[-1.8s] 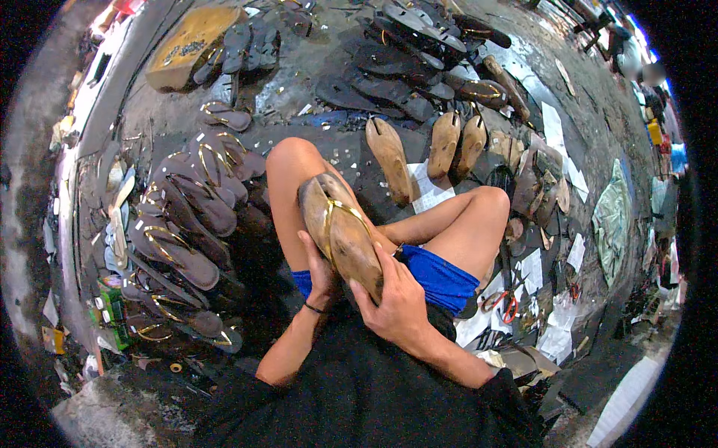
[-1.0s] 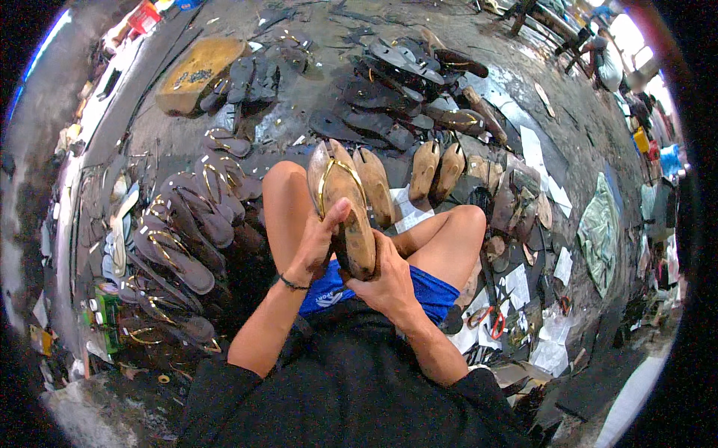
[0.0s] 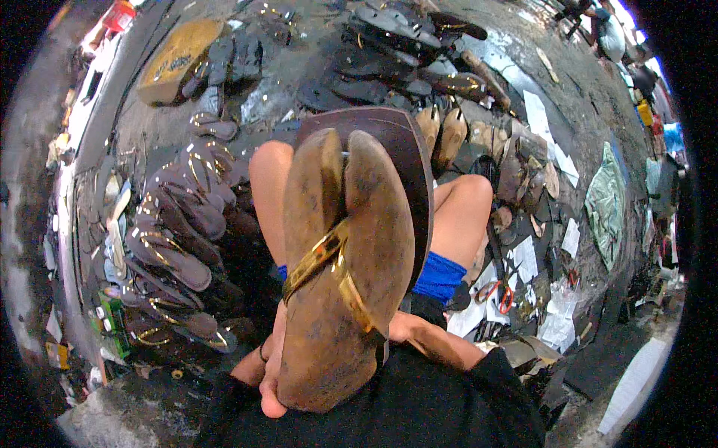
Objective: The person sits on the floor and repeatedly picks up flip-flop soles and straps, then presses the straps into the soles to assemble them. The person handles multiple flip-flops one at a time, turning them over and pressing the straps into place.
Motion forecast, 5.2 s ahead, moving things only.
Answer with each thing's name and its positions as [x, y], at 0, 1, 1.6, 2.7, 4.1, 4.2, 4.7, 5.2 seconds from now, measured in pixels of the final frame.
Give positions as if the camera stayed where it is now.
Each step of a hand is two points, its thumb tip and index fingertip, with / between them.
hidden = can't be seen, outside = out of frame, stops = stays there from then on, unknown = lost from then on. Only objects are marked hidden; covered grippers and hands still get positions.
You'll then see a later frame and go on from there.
brown flip-flop with gold straps: [376, 230] [408, 274] [465, 239] [375, 221] [233, 135] [210, 124] [226, 126] [226, 126]
wooden shoe last: [340, 269] [438, 297] [461, 320] [390, 251] [343, 156] stops
left hand: [283, 360]/[321, 262] [383, 311]/[378, 325] [376, 294]/[397, 261] [334, 273]/[333, 248] [234, 143]/[229, 136] [210, 126]/[207, 123] [278, 106]/[272, 103] [316, 92]/[303, 92]
right hand: [348, 326]/[335, 306] [462, 342]/[428, 284] [440, 330]/[437, 268] [352, 283]/[391, 229] [372, 253]/[362, 233] [380, 266]/[372, 245] [392, 259]/[386, 249] [393, 262]/[376, 243]

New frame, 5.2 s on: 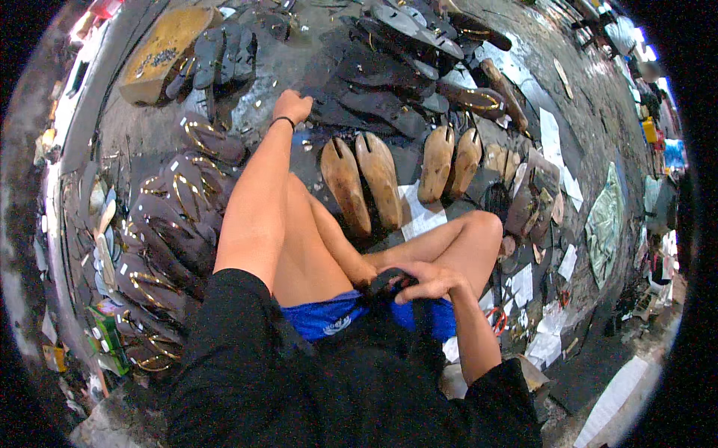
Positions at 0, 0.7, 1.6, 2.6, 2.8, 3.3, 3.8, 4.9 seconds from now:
wooden shoe last: [379, 179] [379, 179] [379, 179] [379, 179] [379, 179] [385, 174] [405, 281] [333, 257]
brown flip-flop with dark straps: [381, 112] [367, 103] [396, 262] [370, 350] [374, 351] [351, 287] [331, 252] [317, 248]
brown flip-flop with dark straps: [340, 114] [332, 117] [379, 190] [351, 116] stops
left hand: [310, 99]/[295, 98] [301, 96]/[293, 95] [338, 214]/[334, 182] [353, 385]/[370, 364] [362, 381]/[376, 367] [354, 287]/[344, 251] [315, 238]/[344, 227] [293, 246]/[341, 227]
right hand: [395, 302]/[377, 278] [443, 216]/[437, 200] [413, 300]/[409, 284] [402, 382]/[384, 370] [405, 382]/[392, 370] [388, 202]/[409, 170] [445, 329]/[420, 294] [342, 308]/[372, 270]

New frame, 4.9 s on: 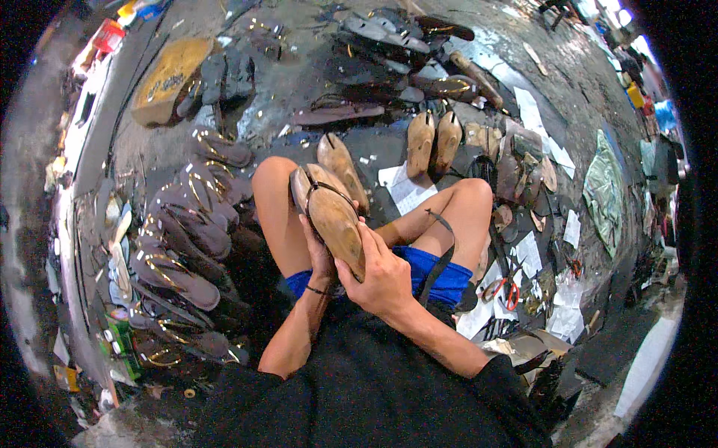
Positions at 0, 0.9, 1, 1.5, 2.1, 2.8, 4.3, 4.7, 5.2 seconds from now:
wooden shoe last: [334, 222] [321, 225] [313, 240] [298, 284] [326, 226] [443, 305] [383, 151] [389, 166] [389, 166]
brown flip-flop with dark straps: [320, 218] [305, 219] [295, 238] [317, 251] [310, 209] [414, 277] [217, 145] stops
brown flip-flop with dark straps: [338, 112] [338, 112] [338, 112] [338, 112] [338, 112] [338, 112] [338, 112] [328, 116] [359, 286]
left hand: [298, 216]/[341, 201] [291, 244]/[310, 209] [282, 251]/[302, 217] [293, 244]/[282, 205] [367, 295]/[293, 211] [388, 318]/[380, 333] [230, 208]/[233, 203] [295, 191]/[273, 177] [357, 312]/[362, 284]
right hand: [343, 262]/[368, 221] [354, 302]/[373, 234] [356, 306]/[360, 254] [364, 312]/[344, 324] [360, 334]/[381, 241] [496, 315]/[430, 281] [367, 151]/[373, 122] [335, 124]/[335, 116] [395, 322]/[382, 276]

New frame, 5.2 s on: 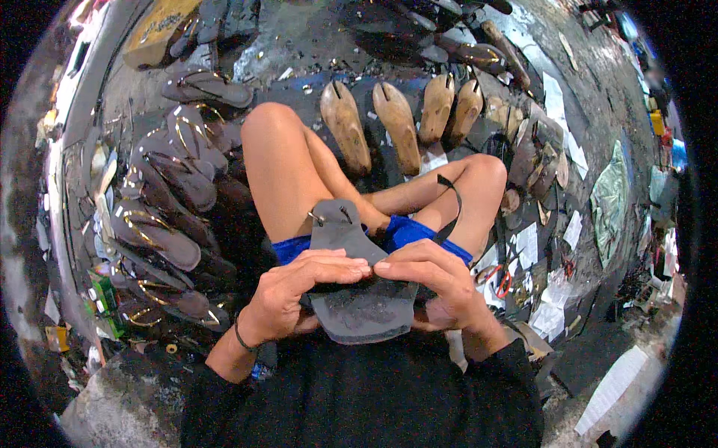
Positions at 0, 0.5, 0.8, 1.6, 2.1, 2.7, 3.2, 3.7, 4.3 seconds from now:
wooden shoe last: [344, 125] [344, 125] [343, 120] [335, 217] [343, 153] [334, 243] [345, 270] [430, 284] [444, 304]
brown flip-flop with dark straps: [353, 272] [347, 264] [312, 227] [310, 213] [328, 153] [361, 231] [379, 228] [401, 259] [420, 280]
left hand: [347, 299]/[357, 271] [336, 294]/[343, 273] [311, 225]/[305, 194] [286, 207]/[327, 187] [337, 179]/[335, 152] [282, 312]/[334, 231] [303, 392]/[323, 253] [364, 271]/[354, 272] [367, 317]/[363, 339]
right hand: [388, 314]/[381, 266] [379, 302]/[366, 270] [344, 147]/[369, 119] [345, 266]/[371, 221] [351, 229]/[390, 183] [374, 278]/[356, 256] [357, 302]/[342, 281] [476, 311]/[418, 243] [489, 350]/[431, 253]

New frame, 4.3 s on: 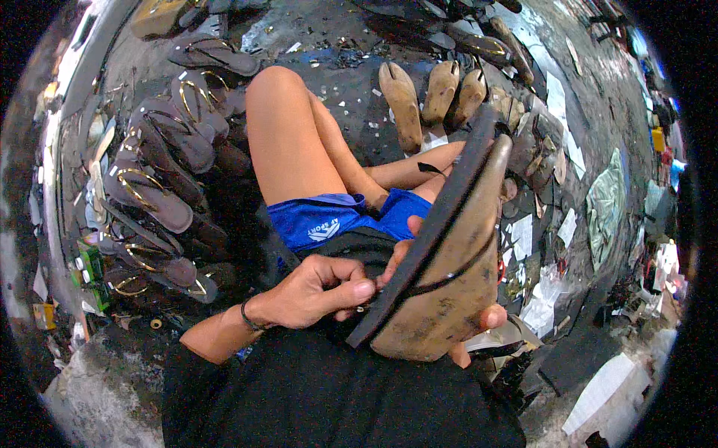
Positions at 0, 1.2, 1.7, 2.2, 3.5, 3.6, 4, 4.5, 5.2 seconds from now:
wooden shoe last: [449, 263] [460, 320] [399, 211] [351, 139] [362, 83] stops
brown flip-flop with dark straps: [426, 230] [475, 225] [366, 168] [250, 92] [218, 55] stops
brown flip-flop with gold straps: hidden hidden hidden hidden [388, 5] [358, 18] [356, 220] [326, 276] [310, 188]
left hand: [366, 276]/[360, 304] [373, 280]/[380, 271] [340, 228]/[334, 188] [222, 69]/[273, 55] [263, 99]/[241, 82] [286, 82]/[263, 55] [322, 242]/[324, 208] [308, 291]/[321, 275] [317, 202]/[309, 174]
right hand: [495, 316]/[435, 209] [473, 332]/[430, 198] [346, 221]/[372, 174] [380, 159]/[389, 128] [391, 28]/[387, 15] [379, 55]/[375, 42] [387, 255]/[408, 207] [371, 301]/[341, 270] [430, 97]/[448, 91]

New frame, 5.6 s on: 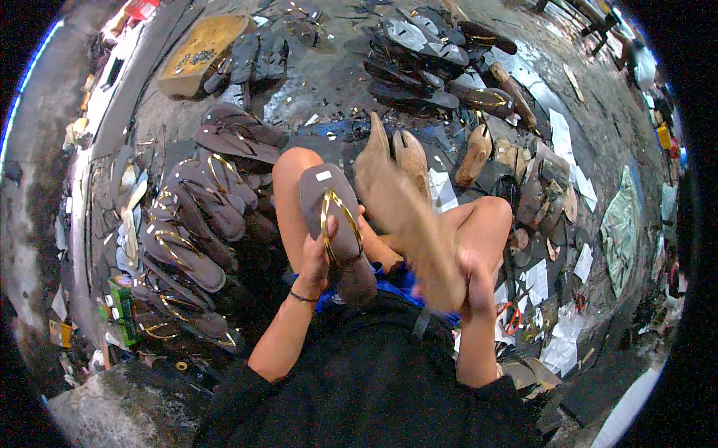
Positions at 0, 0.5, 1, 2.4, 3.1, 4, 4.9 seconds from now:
wooden shoe last: [413, 230] [347, 236] [363, 207] [433, 309] [451, 383] [382, 221] [446, 153]
brown flip-flop with gold straps: [338, 233] [334, 235] [355, 205] [413, 282] [487, 306] [348, 212] [304, 158]
left hand: [333, 218]/[348, 209] [308, 235]/[341, 222] [372, 217]/[372, 199] [384, 290]/[372, 290] [382, 353]/[410, 314] [323, 191]/[366, 174] [302, 166]/[269, 146]
right hand: [457, 251]/[426, 243] [353, 277]/[375, 244] [361, 274]/[396, 218] [462, 334]/[417, 271] [449, 390]/[434, 298] [382, 262]/[405, 222] [376, 146]/[383, 125]

